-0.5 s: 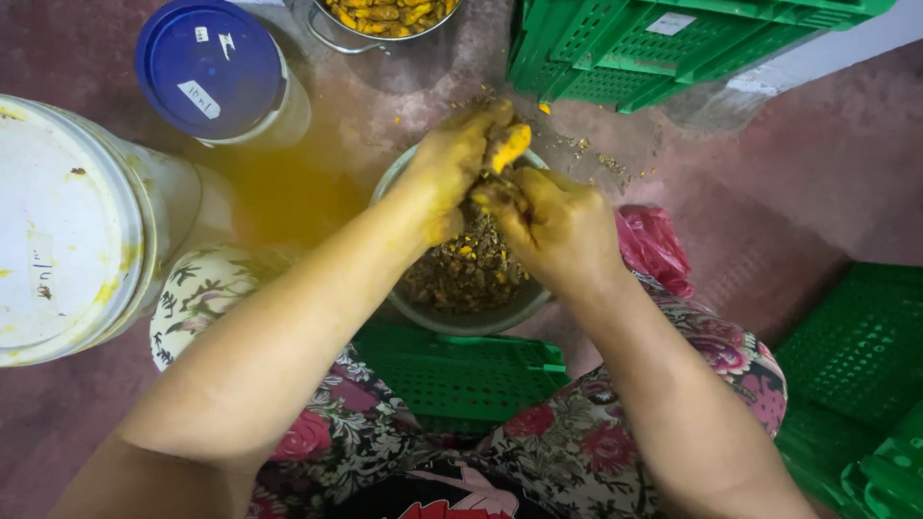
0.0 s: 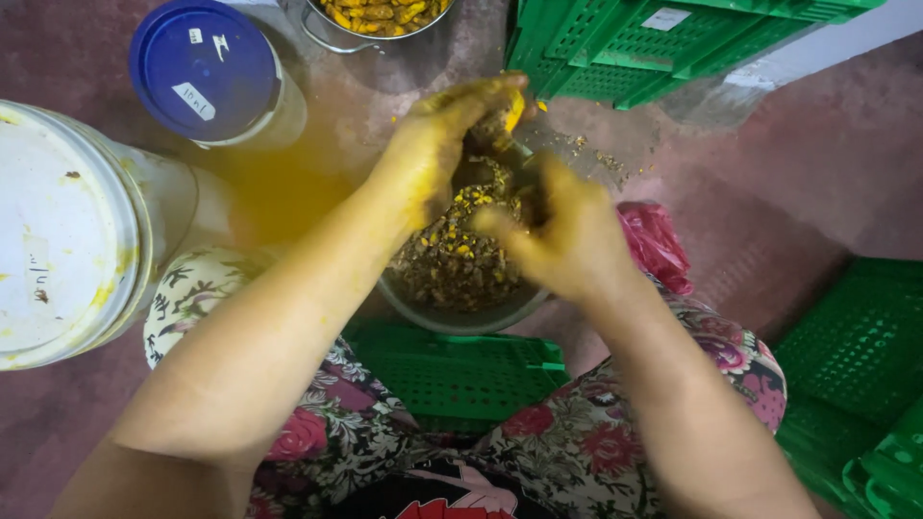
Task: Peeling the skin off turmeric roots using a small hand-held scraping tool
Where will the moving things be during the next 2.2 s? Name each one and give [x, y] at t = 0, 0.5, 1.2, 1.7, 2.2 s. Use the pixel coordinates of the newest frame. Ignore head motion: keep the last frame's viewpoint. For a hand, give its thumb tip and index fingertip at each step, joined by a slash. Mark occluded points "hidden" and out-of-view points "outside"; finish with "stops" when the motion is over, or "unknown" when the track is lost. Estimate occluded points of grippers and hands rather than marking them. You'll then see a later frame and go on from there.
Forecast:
partly peeled turmeric root: [502, 121] [506, 145] [510, 147] stops
small peeling knife: [525, 170] [540, 145] [545, 144] [535, 151] [508, 156]
left hand: [506, 90]/[521, 76] [495, 79]/[526, 106] [498, 83]/[530, 115] [501, 96]/[540, 120] [517, 90]/[527, 135]
right hand: [479, 216]/[524, 191] [490, 174]/[518, 138] [488, 169]/[529, 151] [489, 176]/[511, 155] [487, 178]/[520, 177]

